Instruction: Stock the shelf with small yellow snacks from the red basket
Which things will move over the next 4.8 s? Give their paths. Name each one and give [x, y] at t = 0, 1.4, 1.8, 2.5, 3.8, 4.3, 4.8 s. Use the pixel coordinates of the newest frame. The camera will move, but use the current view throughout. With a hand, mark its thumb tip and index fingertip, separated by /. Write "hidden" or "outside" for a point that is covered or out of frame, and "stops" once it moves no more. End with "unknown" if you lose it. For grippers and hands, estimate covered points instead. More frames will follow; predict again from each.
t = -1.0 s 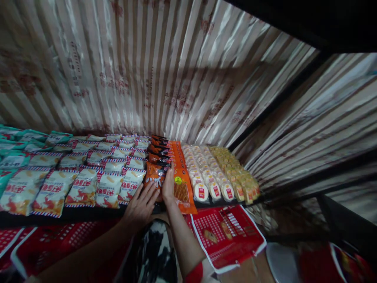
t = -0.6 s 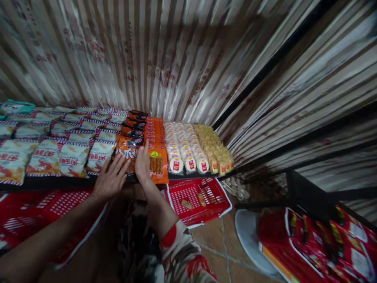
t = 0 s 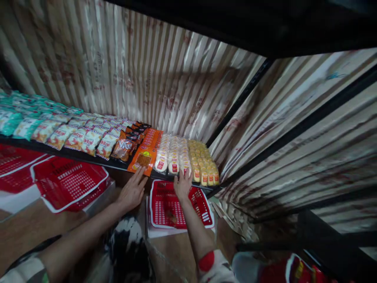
left hand: [141, 189]/[147, 180] [158, 166]/[160, 158] [155, 154]/[155, 149] [153, 154]/[154, 149] [153, 153]/[153, 148] [151, 155]/[153, 149] [154, 157]/[155, 152]
right hand: [176, 178]/[179, 170] [178, 163]/[175, 159] [159, 149]/[155, 142] [152, 144]/[152, 140] [157, 141]/[153, 138] [155, 164]/[151, 158] [156, 173]/[154, 167]

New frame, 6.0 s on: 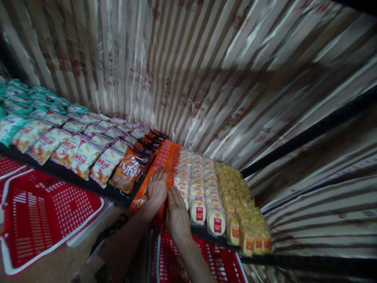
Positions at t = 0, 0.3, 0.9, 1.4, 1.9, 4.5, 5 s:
right hand: [171, 206]/[168, 190] [167, 198]/[166, 183] [168, 198]/[164, 183] [170, 187]/[168, 173] [190, 170]/[186, 163] [156, 166]/[162, 160] [158, 165]/[162, 161]

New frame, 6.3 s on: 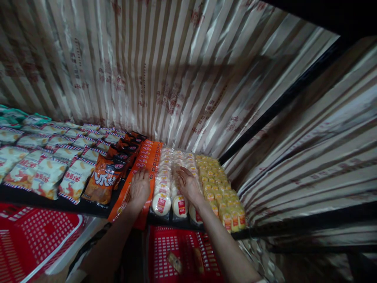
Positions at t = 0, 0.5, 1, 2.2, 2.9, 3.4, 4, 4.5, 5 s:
left hand: [148, 179]/[148, 171] [170, 192]/[167, 181] [190, 203]/[186, 190] [186, 198]/[184, 186] [188, 199]/[187, 187] [203, 216]/[204, 205] [204, 217]/[204, 205] [204, 217]/[204, 208] [206, 215]/[204, 200]
right hand: [181, 177]/[176, 172] [177, 186]/[176, 177] [176, 169]/[176, 161] [177, 167]/[178, 161] [183, 168]/[184, 162] [185, 170]/[187, 163] [184, 170]/[187, 163] [185, 169]/[187, 163] [222, 177]/[219, 168]

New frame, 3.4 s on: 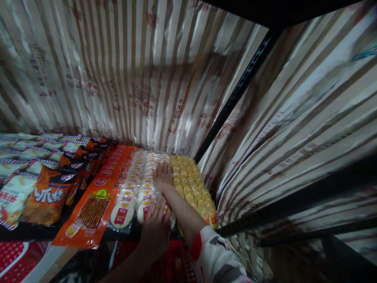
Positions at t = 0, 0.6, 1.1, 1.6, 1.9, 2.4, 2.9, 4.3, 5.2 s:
left hand: [169, 219]/[171, 206] [171, 220]/[171, 206] [170, 220]/[171, 209] [171, 217]/[171, 201] [168, 217]/[167, 200] [181, 237]/[183, 218] [190, 256]/[194, 237] [185, 262]/[191, 245] [182, 256]/[185, 238]
right hand: [155, 171]/[160, 164] [155, 171]/[159, 164] [155, 170]/[160, 164] [186, 174]/[187, 165] [198, 199]/[200, 186] [203, 232]/[210, 214] [203, 246]/[211, 226] [200, 249]/[199, 228] [197, 256]/[192, 234]

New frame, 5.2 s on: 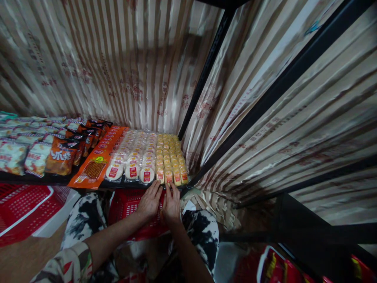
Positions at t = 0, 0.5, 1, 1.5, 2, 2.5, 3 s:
left hand: [158, 197]/[162, 188] [158, 195]/[162, 186] [161, 194]/[167, 184] stops
right hand: [167, 196]/[166, 184] [167, 195]/[166, 182] [168, 195]/[167, 183] [170, 197]/[171, 183] [172, 194]/[174, 180] [173, 184]/[179, 175] [174, 186]/[179, 175]

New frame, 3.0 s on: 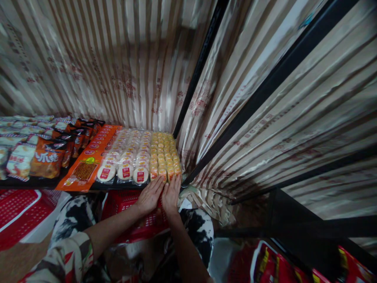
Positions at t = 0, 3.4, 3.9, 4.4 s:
left hand: [159, 193]/[165, 183] [145, 210]/[146, 213] [144, 213]/[145, 212] [142, 206]/[146, 201]

